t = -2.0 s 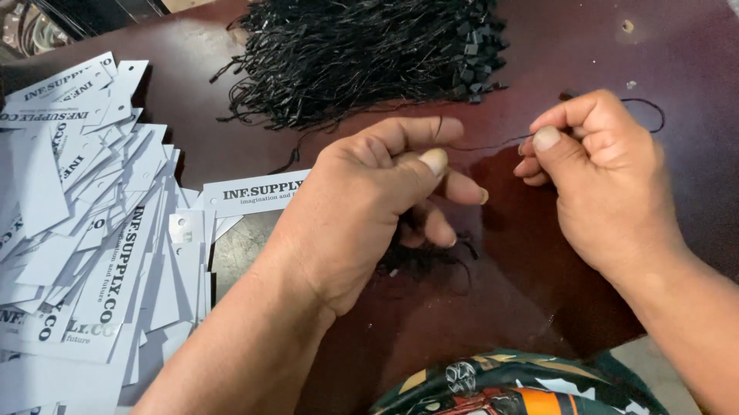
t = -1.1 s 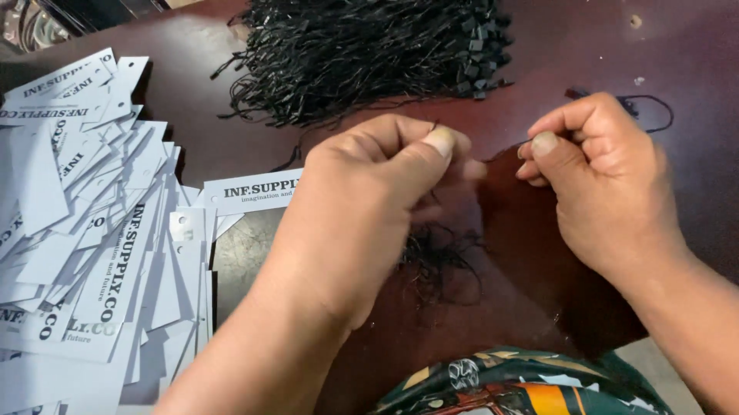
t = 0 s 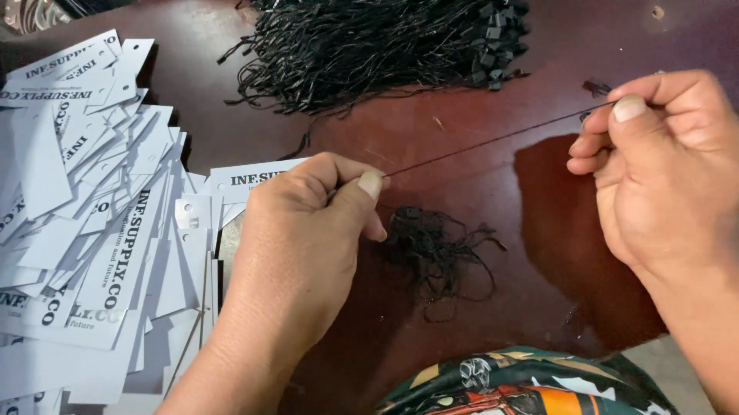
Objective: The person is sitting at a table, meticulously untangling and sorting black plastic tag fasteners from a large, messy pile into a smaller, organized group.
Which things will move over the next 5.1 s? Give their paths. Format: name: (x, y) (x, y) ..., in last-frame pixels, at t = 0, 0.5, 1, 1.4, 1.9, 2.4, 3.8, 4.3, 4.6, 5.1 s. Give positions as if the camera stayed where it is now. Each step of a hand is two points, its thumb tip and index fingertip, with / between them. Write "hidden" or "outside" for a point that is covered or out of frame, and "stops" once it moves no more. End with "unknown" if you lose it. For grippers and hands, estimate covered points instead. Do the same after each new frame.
small tangle of black tag fasteners: (434, 251) (434, 251) (434, 251) (434, 251) (434, 251) (434, 251) (422, 243) (418, 240) (421, 232) (451, 229)
black string tag fastener: (497, 139) (487, 150) (472, 162) (457, 116) outside outside hidden hidden hidden hidden
left hand: (370, 178)/(379, 214) (367, 180)/(389, 167) (352, 197)/(348, 212) (319, 158)/(324, 170) outside/(278, 6) (286, 33)/(288, 31) (352, 241)/(376, 212) (353, 236)/(375, 205) (358, 233)/(378, 204) (352, 212)/(369, 194)
right hand: (617, 106)/(623, 98) (589, 115)/(602, 103) (585, 119)/(585, 121) (595, 72)/(595, 72) outside outside (427, 210)/(419, 209) (422, 210)/(426, 203) (434, 203)/(434, 197) (476, 175)/(458, 179)

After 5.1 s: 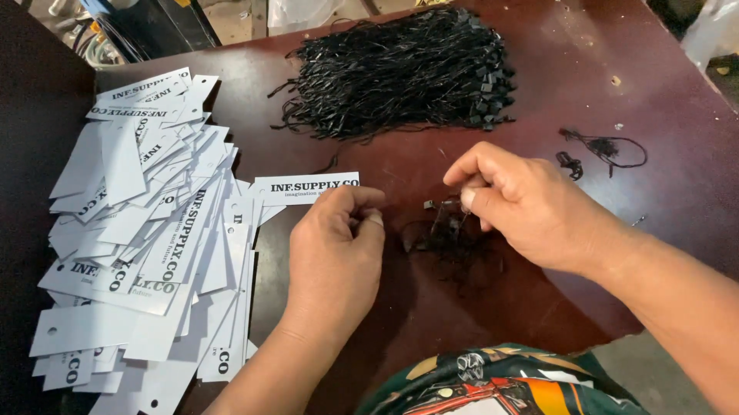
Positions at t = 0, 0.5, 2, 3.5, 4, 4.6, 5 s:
small tangle of black tag fasteners: (450, 236) (480, 240) (466, 281) stops
black string tag fastener: (462, 213) (474, 199) (490, 157) (453, 129) (443, 114) (428, 38) (422, 68)
left hand: (370, 218)/(383, 205) (469, 212)/(474, 204) (459, 167)/(470, 190) (340, 141)/(360, 139) (330, 126)/(347, 133) (325, 57)/(335, 74) (322, 87)/(336, 93)
right hand: (472, 194)/(457, 198) (484, 179)/(488, 195) (530, 158)/(529, 154) (552, 116)/(560, 108) (544, 91)/(553, 83) (534, 21)/(540, 21) (516, 41)/(516, 35)

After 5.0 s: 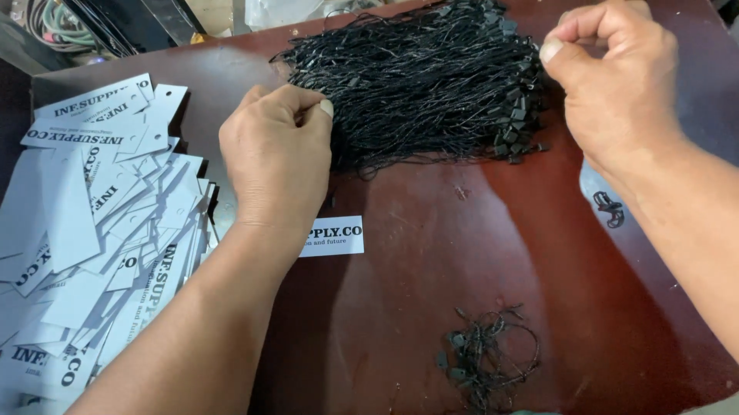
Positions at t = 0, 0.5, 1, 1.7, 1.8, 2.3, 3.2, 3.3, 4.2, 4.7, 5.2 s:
small tangle of black tag fasteners: (483, 348) (483, 348) (476, 367) (496, 312) (499, 316) (507, 317) (489, 298) (504, 286) (472, 317) (464, 331) (454, 345)
black string tag fastener: hidden hidden hidden (512, 290) (513, 295) (525, 286) (513, 277) (521, 265) (508, 259) (509, 237) (533, 235)
left hand: (315, 105)/(332, 110) (284, 127)/(301, 100) (379, 286)/(405, 243) (386, 285)/(411, 251) (392, 277)/(414, 246) (512, 302)/(509, 323) (520, 317)/(513, 248) (524, 295)/(533, 262) (461, 306)/(455, 268) (515, 307)/(513, 329) (503, 288)/(493, 307)
right hand: (552, 47)/(554, 41) (591, 95)/(590, 79) (461, 340)/(451, 339) (521, 273)/(523, 274) (522, 278)/(532, 276) (539, 286)/(525, 262) (541, 268)/(539, 260) (543, 252)/(530, 248) (572, 251)/(572, 249) (619, 202)/(602, 214) (587, 193)/(574, 203)

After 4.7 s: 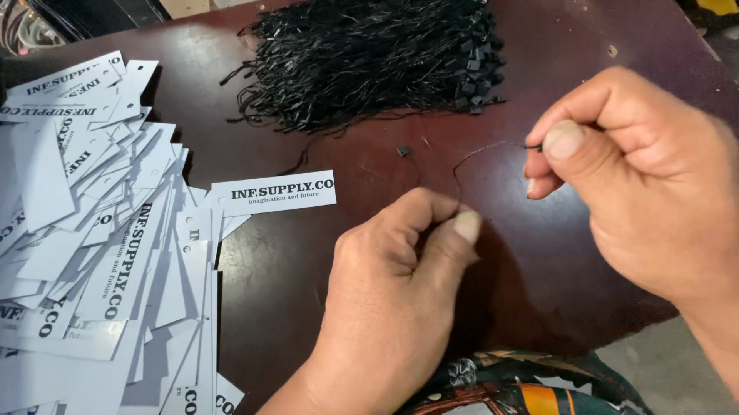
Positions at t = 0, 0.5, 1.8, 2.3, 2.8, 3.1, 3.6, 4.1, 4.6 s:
small tangle of black tag fasteners: (434, 267) (426, 281) stops
black string tag fastener: (464, 161) (491, 168) (514, 187) (461, 168) (440, 148) (443, 30) (406, 19) (398, 37) hidden
left hand: (470, 219)/(472, 243) (458, 202)/(450, 221) (493, 232)/(493, 259) (352, 185)/(388, 207) (303, 155)/(333, 174) (286, 57)/(274, 111) (281, 56)/(284, 74) (281, 71)/(293, 79) (370, 227)/(376, 219)
right hand: (559, 118)/(548, 136) (543, 136)/(533, 146) (555, 150)/(569, 121) (585, 135)/(583, 124) (570, 124)/(561, 109) outside outside (512, 1)/outside (440, 274)/(435, 263)

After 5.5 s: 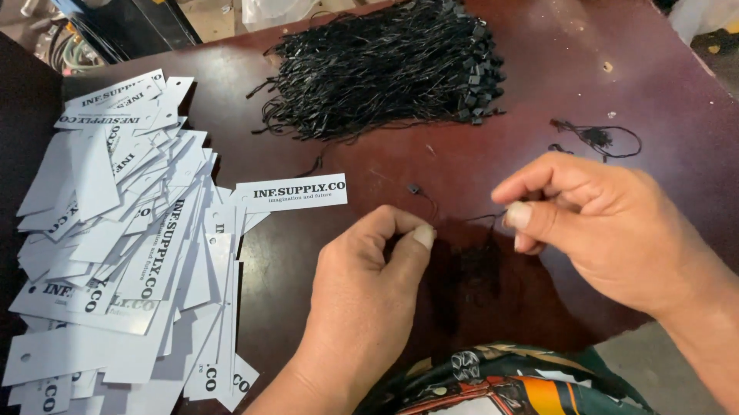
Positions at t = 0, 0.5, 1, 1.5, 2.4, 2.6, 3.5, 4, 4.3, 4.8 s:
small tangle of black tag fasteners: (473, 265) (477, 251) (474, 257) (471, 262) (457, 265) stops
black string tag fastener: (487, 219) (497, 230) (559, 202) (492, 195) (468, 222) (461, 213) (450, 211) (431, 123) (415, 34) (405, 58)
left hand: (422, 233)/(430, 254) (506, 242)/(488, 190) (478, 253)/(487, 270) (438, 206)/(459, 221) (360, 279)/(366, 282) (356, 267)/(341, 282) (339, 254)/(333, 269) (306, 158)/(316, 171) (307, 75)/(296, 93) (306, 95)/(304, 106)
right hand: (514, 212)/(498, 201) (521, 214)/(513, 194) (617, 127)/(608, 103) (526, 169)/(521, 155) (557, 168)/(555, 157) (559, 166)/(559, 154) (556, 165)/(560, 154) (552, 80)/(559, 69) outside (499, 26)/(494, 29)

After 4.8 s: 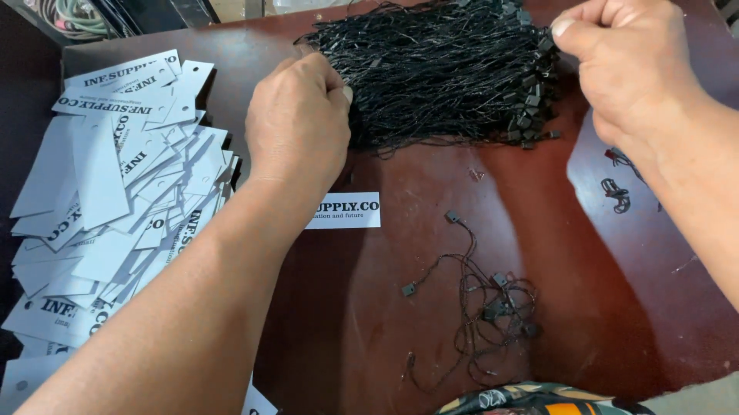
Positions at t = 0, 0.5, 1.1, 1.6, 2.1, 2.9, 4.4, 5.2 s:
small tangle of black tag fasteners: (497, 309) (497, 309) (497, 309) (494, 303) (496, 295) (497, 301) (497, 301) (503, 291)
black string tag fastener: hidden hidden hidden (488, 280) (493, 274) (554, 233) (464, 44) hidden
left hand: (337, 91)/(335, 104) (425, 251)/(413, 226) (391, 256)/(399, 242) (418, 291)/(415, 286) (522, 250)/(509, 234) (488, 276)/(492, 294) (329, 67)/(332, 85) (449, 264)/(456, 241)
right hand: (560, 32)/(557, 35) (527, 213)/(513, 199) (535, 251)/(520, 242) (502, 281)/(510, 284) (523, 280)/(516, 265) (636, 203)/(621, 201) (600, 24)/(621, 31) (520, 282)/(506, 273)

